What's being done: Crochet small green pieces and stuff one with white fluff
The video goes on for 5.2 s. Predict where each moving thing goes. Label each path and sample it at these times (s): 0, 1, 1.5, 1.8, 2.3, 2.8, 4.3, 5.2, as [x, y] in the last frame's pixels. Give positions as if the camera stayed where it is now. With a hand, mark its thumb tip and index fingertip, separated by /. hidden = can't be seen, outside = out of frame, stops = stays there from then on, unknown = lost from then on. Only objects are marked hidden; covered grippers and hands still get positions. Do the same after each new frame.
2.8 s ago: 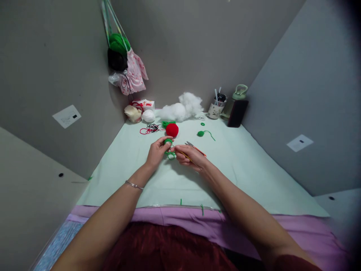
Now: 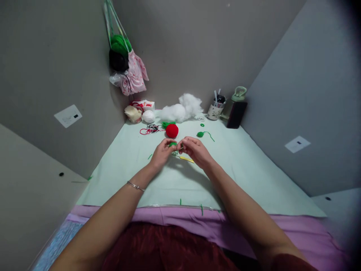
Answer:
green crocheted piece with yarn tail: [173, 145] [173, 144] [170, 143] [171, 145] [169, 149] [174, 146] [178, 151] [177, 144]
left hand: [177, 146]/[175, 143] [174, 148]/[175, 143] [174, 145]/[169, 141] [174, 146]/[172, 141] [171, 147]/[169, 143] [181, 149]/[175, 144] [184, 153]/[179, 144] [182, 148]/[179, 142]
right hand: [182, 139]/[186, 148] [177, 148]/[176, 149] [173, 149]/[174, 153] [171, 151]/[170, 156] [172, 148]/[174, 154] [178, 142]/[181, 146] [181, 143]/[184, 146] [186, 141]/[184, 145]

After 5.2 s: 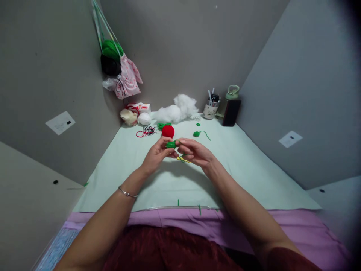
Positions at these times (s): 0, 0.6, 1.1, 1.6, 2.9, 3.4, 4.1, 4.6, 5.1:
green crocheted piece with yarn tail: [171, 145] [148, 133] [147, 132] [145, 132] [168, 140] [169, 144] [170, 146] [184, 149] [179, 164]
yellow-handled crochet hook: [184, 160] [184, 160] [184, 160] [184, 160] [189, 127] [183, 131] [179, 139] [197, 145] [195, 161]
left hand: [176, 149]/[173, 143] [154, 135]/[150, 132] [152, 135]/[148, 131] [149, 132]/[146, 130] [168, 139]/[168, 140] [170, 144]/[172, 143] [171, 148]/[169, 142] [163, 139]/[168, 142] [171, 130]/[182, 137]
right hand: [180, 141]/[178, 145] [209, 121]/[209, 121] [229, 119]/[231, 120] [207, 131]/[209, 131] [186, 129]/[183, 132] [178, 133]/[177, 135] [169, 147]/[171, 140] [185, 151]/[188, 147] [181, 169]/[183, 164]

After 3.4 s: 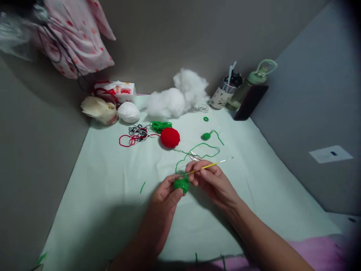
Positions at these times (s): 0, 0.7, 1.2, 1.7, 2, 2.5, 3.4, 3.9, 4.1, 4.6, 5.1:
green crocheted piece with yarn tail: [181, 185] [200, 233] outside outside outside outside outside [245, 262] [249, 269] [229, 247] [219, 245]
yellow-handled crochet hook: [208, 166] outside hidden hidden hidden outside outside outside outside outside hidden
left hand: [184, 188]/[183, 179] [194, 219]/[196, 223] [185, 222]/[187, 201] [226, 250]/[236, 230] [221, 222]/[228, 216] [204, 236]/[179, 246] [226, 249]/[218, 219] [245, 268]/[214, 207] [243, 268]/[222, 215] [229, 255]/[215, 215] [220, 252]/[205, 209]
right hand: [199, 169]/[195, 170] [203, 249]/[204, 229] outside/[254, 265] outside outside outside/[258, 269] outside/[246, 244] outside/[253, 256] outside outside outside

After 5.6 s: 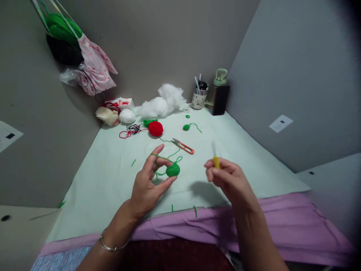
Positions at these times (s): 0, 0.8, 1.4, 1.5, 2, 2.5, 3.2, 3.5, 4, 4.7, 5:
green crocheted piece with yarn tail: [173, 170] [178, 174] [184, 182] [183, 183] [185, 176] [192, 191] [193, 182] [187, 176] [192, 178] [190, 184] [189, 181]
yellow-handled crochet hook: [217, 163] [214, 160] [207, 171] [206, 177] [205, 175] [208, 176] [216, 180] [212, 185] [217, 185] [218, 181] [218, 190]
left hand: [174, 175]/[162, 146] [176, 179]/[167, 149] [183, 186]/[165, 143] [183, 187]/[164, 142] [181, 180]/[170, 146] [123, 139]/[129, 153] [178, 186]/[180, 182] [192, 181]/[186, 157] [198, 185]/[184, 151] [194, 194]/[184, 153] [193, 189]/[182, 153]
right hand: [209, 167]/[203, 165] [214, 155]/[206, 158] [197, 173]/[190, 171] [194, 176]/[189, 174] [189, 171]/[186, 170] [197, 183]/[194, 182] [197, 180]/[195, 178] [191, 176]/[190, 173] [199, 175]/[194, 168] [199, 177]/[196, 175] [198, 179]/[194, 174]

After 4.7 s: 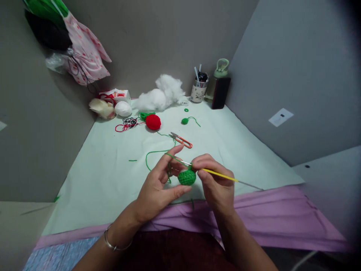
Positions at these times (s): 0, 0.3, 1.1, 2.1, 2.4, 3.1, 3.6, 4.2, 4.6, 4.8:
yellow-handled crochet hook: [216, 174] [216, 183] [217, 176] [226, 167] [226, 176] [225, 221] [227, 170] [224, 191] [225, 168] [222, 177]
left hand: [190, 187]/[181, 145] [190, 182]/[179, 146] [186, 184]/[171, 138] [181, 184]/[180, 144] [179, 185]/[184, 148] [187, 183]/[186, 154] [182, 185]/[177, 147] [186, 181]/[186, 155] [186, 187]/[186, 157] [192, 191]/[187, 154]
right hand: [196, 171]/[193, 168] [195, 172]/[191, 167] [198, 173]/[193, 171] [207, 172]/[199, 175] [201, 181]/[193, 183] [196, 190]/[191, 186] [212, 169]/[204, 173] [202, 179]/[194, 174] [213, 170]/[203, 173] [204, 175]/[196, 174]

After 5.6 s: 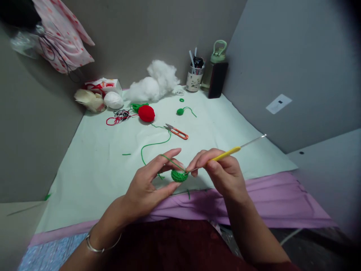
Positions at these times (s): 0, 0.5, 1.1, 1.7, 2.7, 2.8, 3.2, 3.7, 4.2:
green crocheted piece with yarn tail: [179, 175] [175, 173] [174, 174] [175, 170] [174, 180] [177, 178] [178, 174] [184, 180] [179, 178]
yellow-handled crochet hook: [223, 156] [220, 162] [213, 162] [209, 211] [215, 160] [210, 162] [217, 173] [216, 170] [212, 158]
left hand: [178, 182]/[181, 149] [174, 178]/[182, 148] [172, 179]/[182, 150] [179, 175]/[170, 144] [173, 184]/[177, 153] [177, 181]/[178, 151] [176, 173]/[180, 155] [183, 183]/[183, 156] [182, 183]/[181, 155]
right hand: [207, 163]/[197, 167] [198, 168]/[188, 172] [191, 167]/[183, 171] [186, 179]/[178, 180] [202, 163]/[194, 168] [196, 166]/[188, 169] [196, 170]/[188, 166] [196, 169]/[189, 170] [198, 163]/[192, 167]

